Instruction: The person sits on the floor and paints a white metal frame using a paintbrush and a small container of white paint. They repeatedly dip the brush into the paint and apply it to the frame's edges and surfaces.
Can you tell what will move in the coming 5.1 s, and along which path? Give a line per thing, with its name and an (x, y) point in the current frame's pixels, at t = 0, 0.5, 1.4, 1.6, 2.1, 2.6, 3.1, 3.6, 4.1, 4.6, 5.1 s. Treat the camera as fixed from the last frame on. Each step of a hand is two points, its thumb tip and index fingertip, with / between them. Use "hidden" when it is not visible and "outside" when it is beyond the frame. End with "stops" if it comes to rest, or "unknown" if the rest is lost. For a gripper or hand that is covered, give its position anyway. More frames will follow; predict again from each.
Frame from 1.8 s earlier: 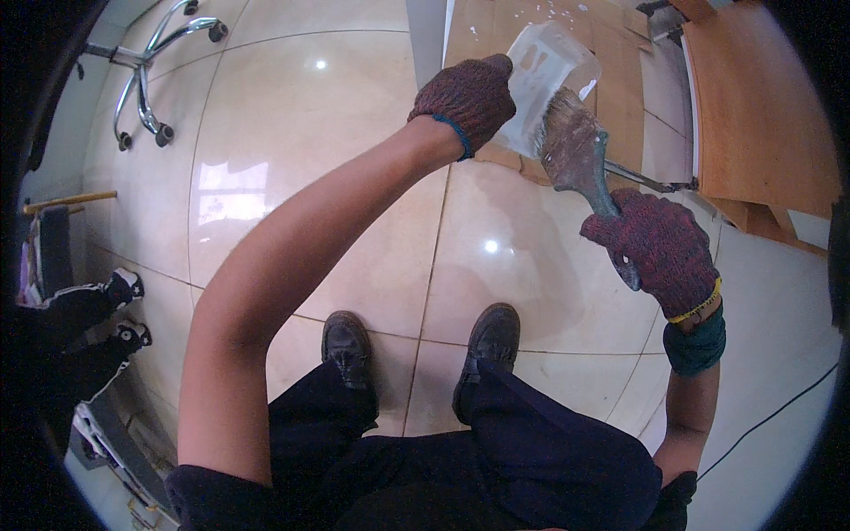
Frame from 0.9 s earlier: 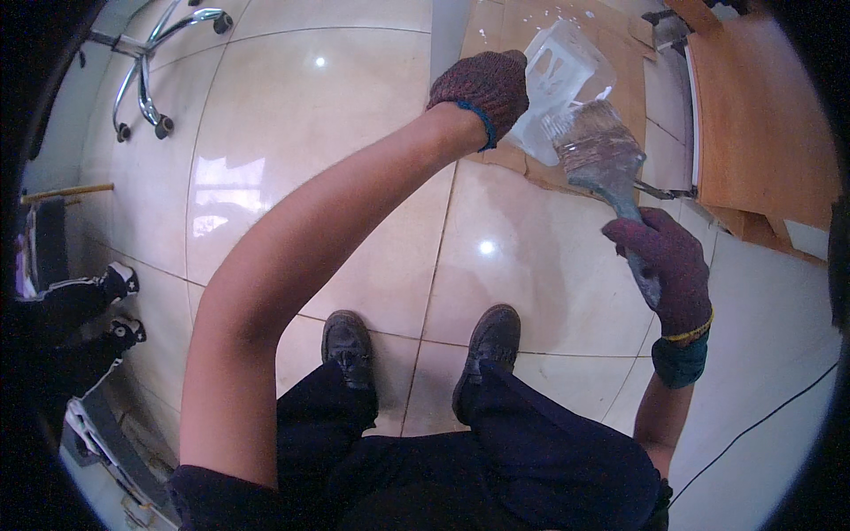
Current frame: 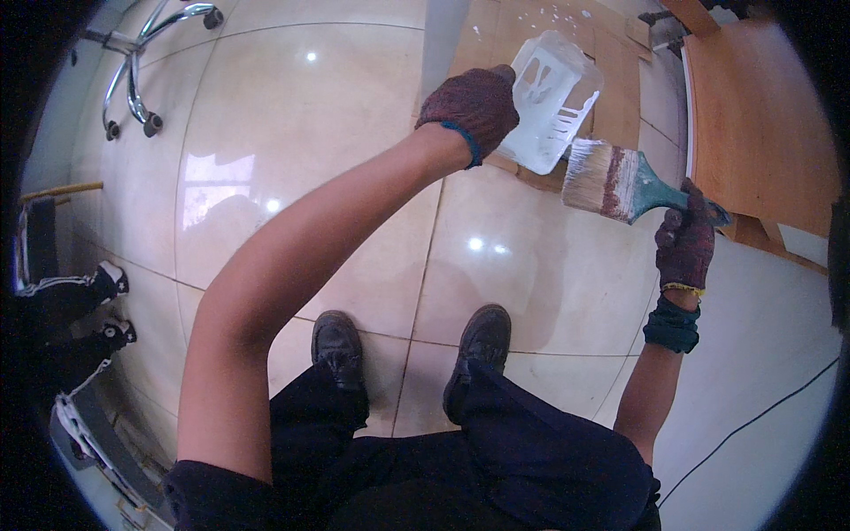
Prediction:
clear plastic paint container: (550, 102) (546, 104) (557, 132) (479, 178) (378, 261) (383, 266) (391, 268) (393, 266) (398, 270) stops
teal-handled paintbrush: (637, 186) (613, 199) (614, 211) (575, 190) (594, 192) (532, 163) (506, 155) (489, 149) (471, 156) (571, 186) (602, 191)
left hand: (511, 108)/(496, 90) (515, 109)/(502, 102) (510, 148)/(497, 134) (424, 191)/(403, 188) (324, 275)/(312, 274) (337, 281)/(320, 285) (340, 280)/(326, 283) (342, 279)/(325, 280) (344, 284)/(329, 282) (343, 287)/(326, 285) (346, 286)/(333, 279)
right hand: (695, 190)/(682, 182) (632, 259)/(630, 234) (641, 237)/(641, 222) (600, 218)/(598, 200) (605, 218)/(610, 200) (547, 199)/(546, 179) (521, 183)/(524, 163) (494, 182)/(496, 159) (478, 196)/(468, 169) (556, 199)/(564, 176) (594, 205)/(606, 196)

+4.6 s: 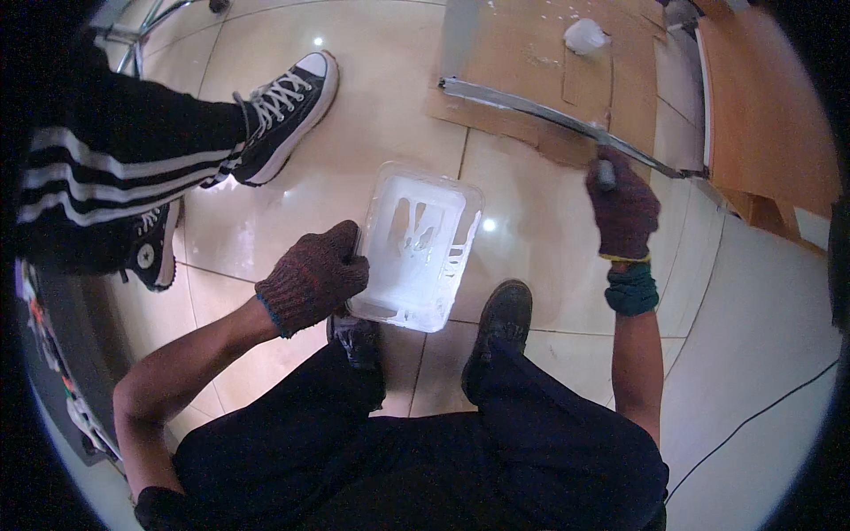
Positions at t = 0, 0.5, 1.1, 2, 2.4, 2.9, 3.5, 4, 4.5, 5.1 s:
clear plastic paint container: (416, 247) (422, 246) (483, 233) (536, 178) (532, 189) (533, 187) (546, 139) (569, 76) (569, 33) (605, 68)
teal-handled paintbrush: (604, 157) (635, 165) (681, 247) (671, 238) (661, 228) (647, 223) (644, 222) (636, 215) (647, 231) (641, 221)
left hand: (361, 262)/(344, 260) (365, 261)/(351, 254) (424, 241)/(405, 236) (485, 194)/(467, 187) (494, 192)/(480, 185) (497, 189)/(483, 182) (513, 144)/(498, 128) (526, 86)/(510, 77) (516, 26)/(497, 16) (561, 58)/(537, 52)
right hand: (588, 170)/(597, 145) (627, 179)/(639, 170) (710, 289)/(696, 277) (676, 267)/(673, 261) (663, 257)/(666, 249) (650, 256)/(653, 248) (647, 260)/(649, 249) (637, 254)/(640, 244) (657, 275)/(655, 264) (644, 263)/(644, 251)

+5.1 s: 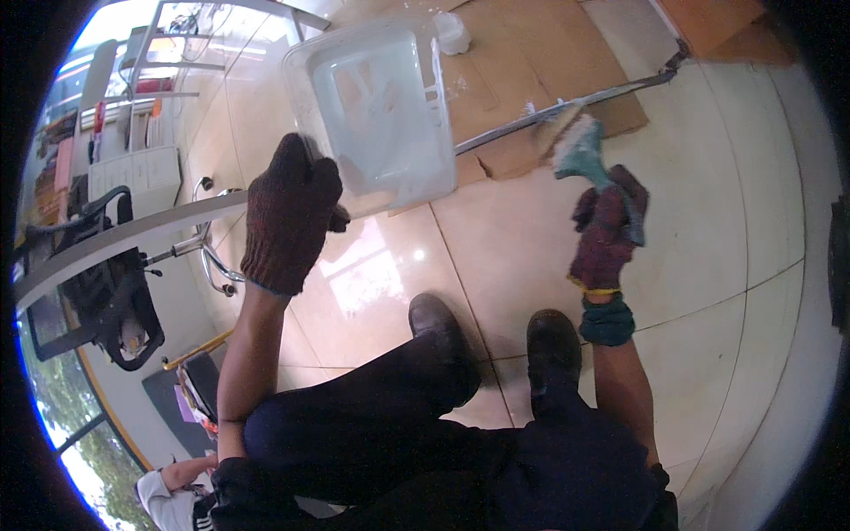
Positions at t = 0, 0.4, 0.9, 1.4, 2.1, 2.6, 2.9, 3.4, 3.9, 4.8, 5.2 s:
clear plastic paint container: (372, 117) (389, 158) (378, 167) (375, 168) (373, 179) (371, 183) (365, 180) (361, 185) (350, 194) stops
teal-handled paintbrush: (582, 150) (607, 148) (634, 146) (578, 162) (560, 156) (552, 155) (551, 166) (536, 168) (536, 167) (520, 164) (525, 160)
left hand: (330, 163)/(320, 174) (347, 196)/(340, 202) (339, 207)/(334, 210) (336, 211)/(331, 215) (333, 216)/(331, 223) (330, 225)/(330, 226) (328, 223)/(324, 225) (323, 229)/(319, 229) (314, 240)/(311, 240) (312, 243)/(308, 248) (311, 237)/(308, 240)
right hand: (611, 189)/(615, 172) (641, 186)/(643, 173) (666, 189)/(660, 175) (624, 180)/(608, 185) (578, 183)/(586, 176) (566, 178)/(575, 177) (576, 189)/(581, 186) (557, 195)/(565, 188) (550, 188)/(555, 185) (567, 164)/(543, 175) (573, 161)/(551, 171)

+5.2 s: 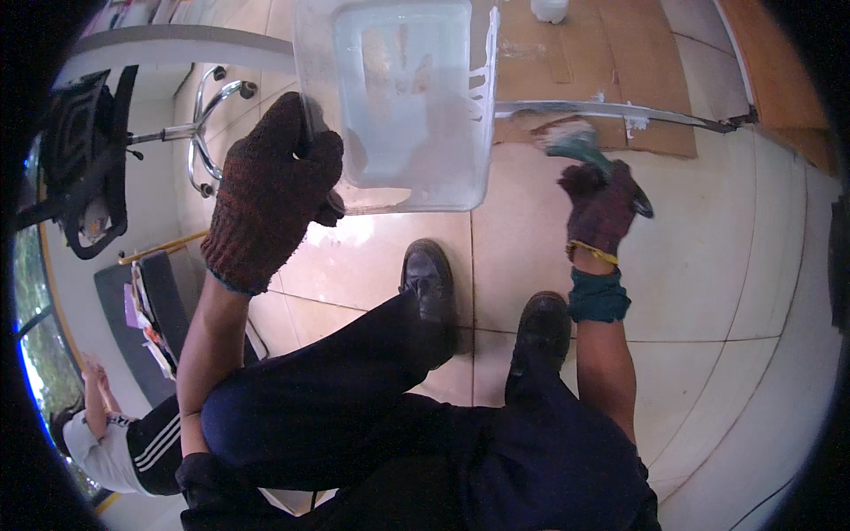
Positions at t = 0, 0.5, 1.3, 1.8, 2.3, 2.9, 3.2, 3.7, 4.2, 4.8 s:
clear plastic paint container: (397, 96) (404, 104) (413, 97) (412, 100) (404, 89) (388, 82) (408, 74) stops
teal-handled paintbrush: (575, 143) (605, 148) (545, 148) (562, 148) (575, 148) (676, 162) (643, 173) (676, 170) (668, 166) (695, 178)
left hand: (333, 133)/(325, 137) (338, 135)/(329, 140) (337, 128)/(328, 134) (340, 125)/(333, 132) (332, 123)/(324, 129) (317, 127)/(316, 130) (343, 112)/(333, 119) (347, 120)/(341, 125) (342, 112)/(333, 120) (336, 119)/(338, 115)
right hand: (622, 164)/(598, 165) (651, 176)/(630, 176) (593, 166)/(583, 157) (618, 178)/(609, 166) (628, 175)/(621, 166) (710, 197)/(689, 204) (684, 205)/(669, 209) (709, 207)/(690, 209) (704, 202)/(686, 209) (726, 218)/(707, 224)

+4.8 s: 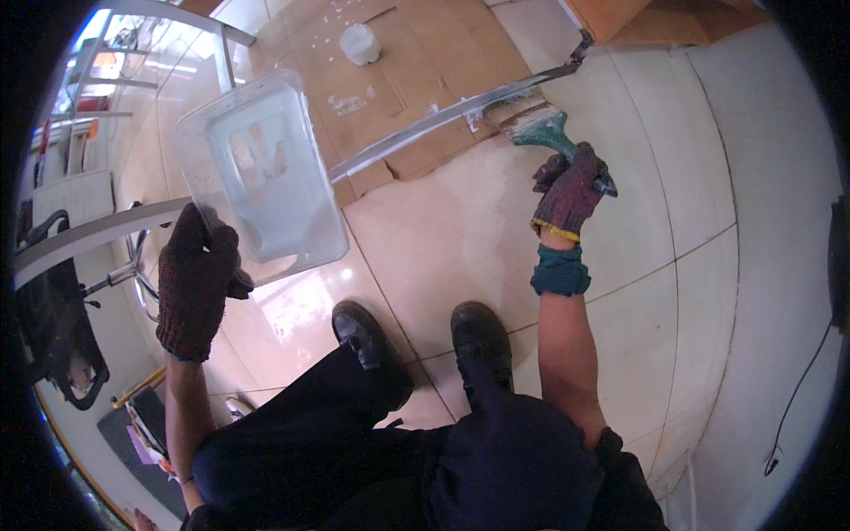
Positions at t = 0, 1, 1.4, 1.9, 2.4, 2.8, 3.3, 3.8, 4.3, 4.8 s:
clear plastic paint container: (262, 178) (260, 180) (281, 185) (346, 193) (382, 229) (378, 223) (346, 209) (319, 192) (320, 188) (320, 185)
teal-handled paintbrush: (541, 129) (529, 128) (525, 135) (491, 154) (503, 152) (514, 145) (516, 140) (517, 134) (524, 121) (507, 115)
left hand: (225, 230)/(226, 226) (225, 232)/(226, 231) (246, 230)/(242, 229) (296, 235)/(283, 238) (341, 261)/(327, 255) (335, 258)/(324, 261) (311, 245)/(301, 247) (292, 233)/(286, 231) (291, 226)/(287, 227) (292, 222)/(287, 221)
right hand: (587, 144)/(573, 159) (575, 142)/(554, 158) (576, 151)/(556, 165) (547, 161)/(535, 172) (562, 166)/(547, 164) (569, 160)/(554, 167) (566, 156)/(554, 167) (557, 155)/(550, 156) (550, 149)/(557, 138) (528, 135)/(536, 118)

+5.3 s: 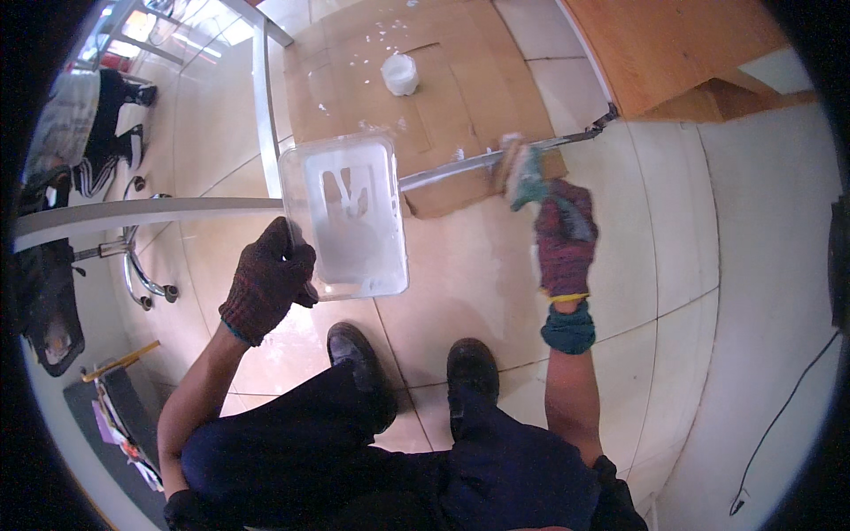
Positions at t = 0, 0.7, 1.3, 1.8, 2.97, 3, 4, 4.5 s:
clear plastic paint container: (344, 216) (343, 217) (328, 207) (325, 210) (327, 215) (327, 217) (309, 306) (306, 301)
teal-handled paintbrush: (526, 179) (547, 174) (547, 184) (510, 190) (426, 211) (427, 207) (402, 201) (368, 209)
left hand: (311, 249)/(306, 246) (308, 248)/(304, 249) (295, 243)/(290, 253) (294, 247)/(289, 249) (293, 248)/(287, 253) (293, 250)/(288, 255) (276, 334)/(273, 337) (278, 328)/(273, 332)
right hand: (547, 202)/(553, 188) (570, 198)/(580, 185) (575, 204)/(577, 194) (545, 196)/(547, 192) (466, 209)/(466, 198) (460, 207)/(461, 196) (436, 186)/(437, 179) (389, 191)/(392, 189)

